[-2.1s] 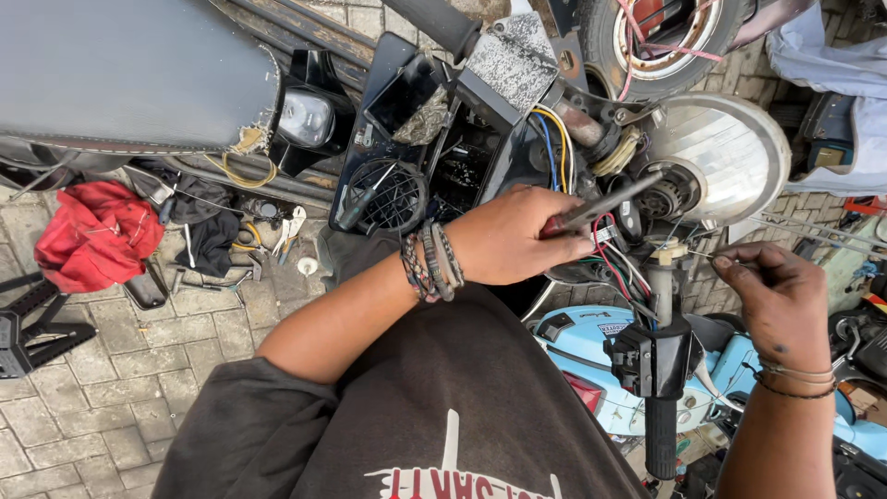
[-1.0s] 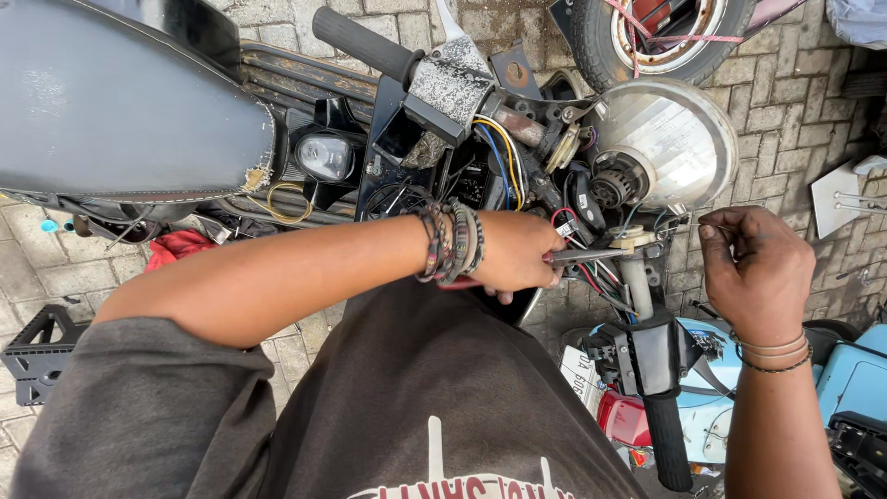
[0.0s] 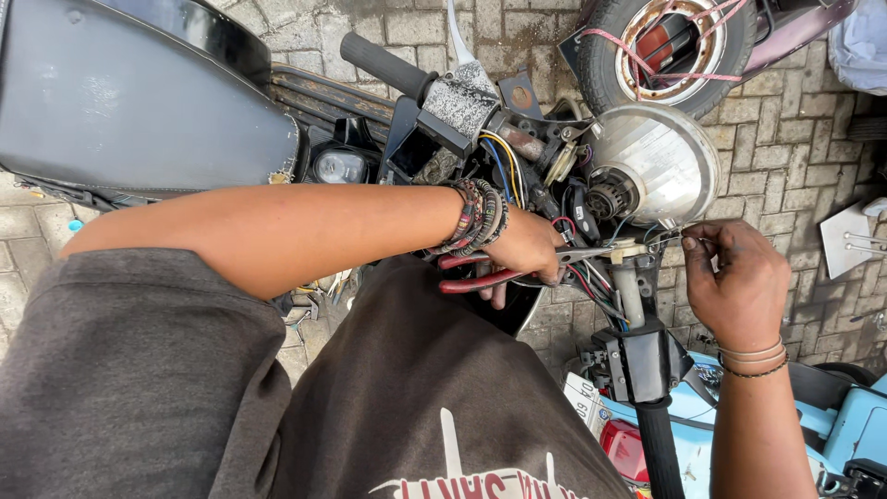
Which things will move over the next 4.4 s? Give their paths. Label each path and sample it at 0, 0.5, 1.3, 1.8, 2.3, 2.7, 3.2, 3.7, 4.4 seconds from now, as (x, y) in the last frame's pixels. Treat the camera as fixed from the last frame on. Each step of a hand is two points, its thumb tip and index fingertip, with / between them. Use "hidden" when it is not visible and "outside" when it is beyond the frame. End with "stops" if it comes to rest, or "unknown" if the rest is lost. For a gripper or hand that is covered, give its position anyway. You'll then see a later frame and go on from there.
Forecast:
left hand: (540, 276)/(515, 282) (556, 277)/(574, 283) (543, 277)/(559, 280) (551, 271)/(562, 273) (538, 276)/(560, 276) (542, 278)/(561, 278) (544, 279)/(561, 275) (543, 275)/(560, 275) (554, 285)/(577, 276)

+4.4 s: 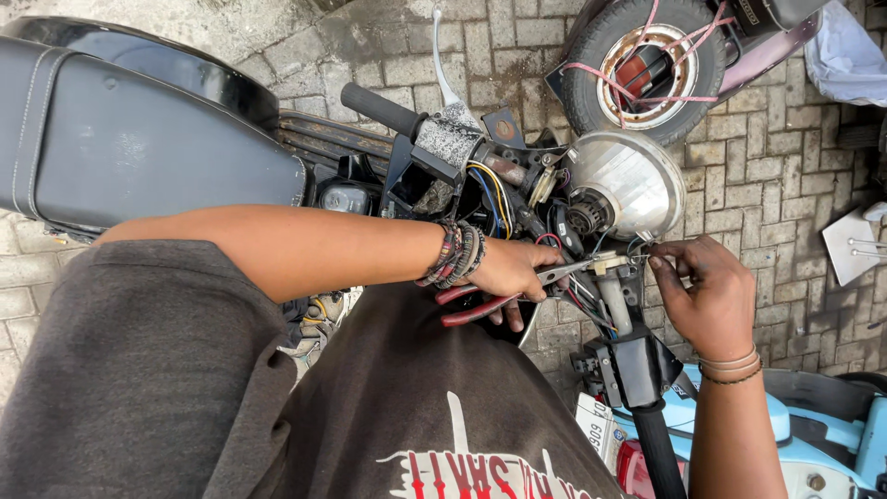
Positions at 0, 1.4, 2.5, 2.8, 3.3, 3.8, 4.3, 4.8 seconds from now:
red-handled needle-nose pliers: (516, 287) (501, 274) (427, 277) (416, 276) (430, 226) (424, 232) (418, 239) (418, 239)
thin steel control cable: (639, 256) (637, 261) (685, 289) (680, 299) (670, 318) (657, 293) (529, 286) (539, 262)
left hand: (541, 299)/(562, 290) (530, 281)/(551, 272) (451, 267)/(462, 238) (428, 274)/(437, 250) (441, 229)/(441, 214) (440, 234)/(435, 229) (530, 312)/(528, 303) (517, 299)/(505, 283)
right hand: (658, 259)/(656, 255) (657, 265)/(658, 266) (530, 290)/(526, 290) (515, 279)/(520, 285) (526, 292)/(533, 289) (503, 300)/(509, 302) (547, 312)/(549, 302) (703, 326)/(687, 331)

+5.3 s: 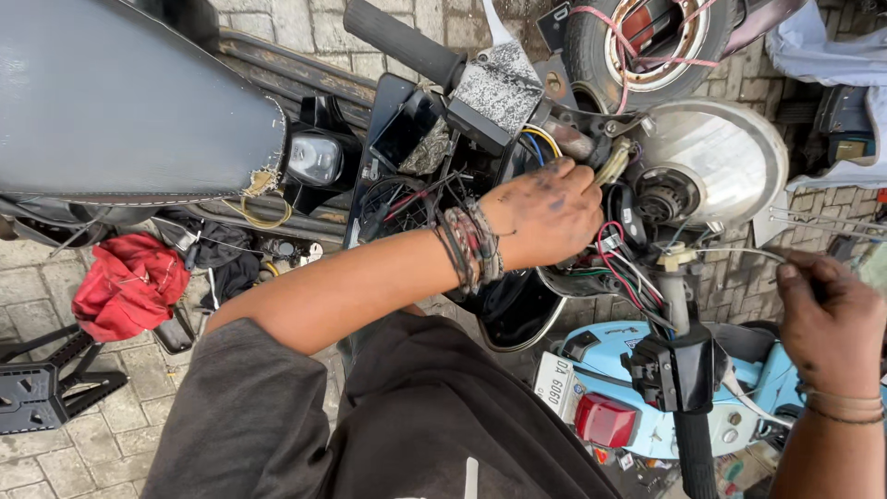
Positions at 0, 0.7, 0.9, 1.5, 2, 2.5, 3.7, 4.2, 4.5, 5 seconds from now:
thin steel control cable: (728, 249) (703, 264) (704, 264) (721, 268) (700, 262) (707, 266) (718, 260) (810, 325) (799, 336) (737, 303)
left hand: (588, 211)/(574, 221) (575, 220)/(567, 234) (556, 206)/(546, 226) (580, 236)/(559, 250) (600, 235)/(592, 252) (615, 250)/(608, 259) (614, 242)/(600, 250) (569, 253)/(541, 216) (438, 199)/(314, 214) outside
right hand: (787, 268)/(777, 257) (723, 277)/(726, 279) (720, 283)/(728, 285) (721, 274)/(726, 262) (712, 270)/(717, 261) (712, 271)/(716, 264) (738, 260)/(751, 259) unknown

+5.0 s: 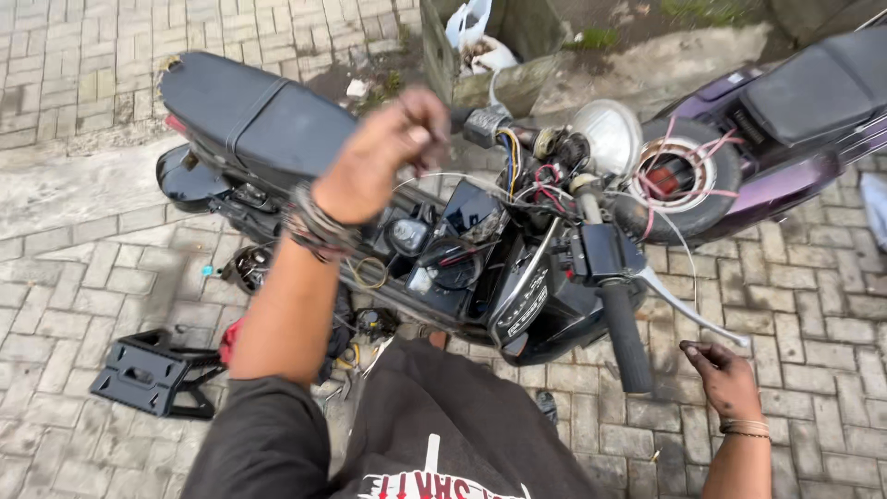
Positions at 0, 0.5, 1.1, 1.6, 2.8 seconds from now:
thin steel control cable: (610, 194) (519, 197) (461, 188) (456, 189) (465, 175)
left hand: (429, 122)/(446, 132) (624, 284)/(621, 304) (576, 281)/(569, 284) (534, 273)/(546, 290) (439, 225)/(447, 235)
right hand: (695, 347)/(691, 345) (692, 310)/(687, 289) (644, 269)/(630, 277) (601, 260)/(593, 271) (643, 286)/(666, 273)

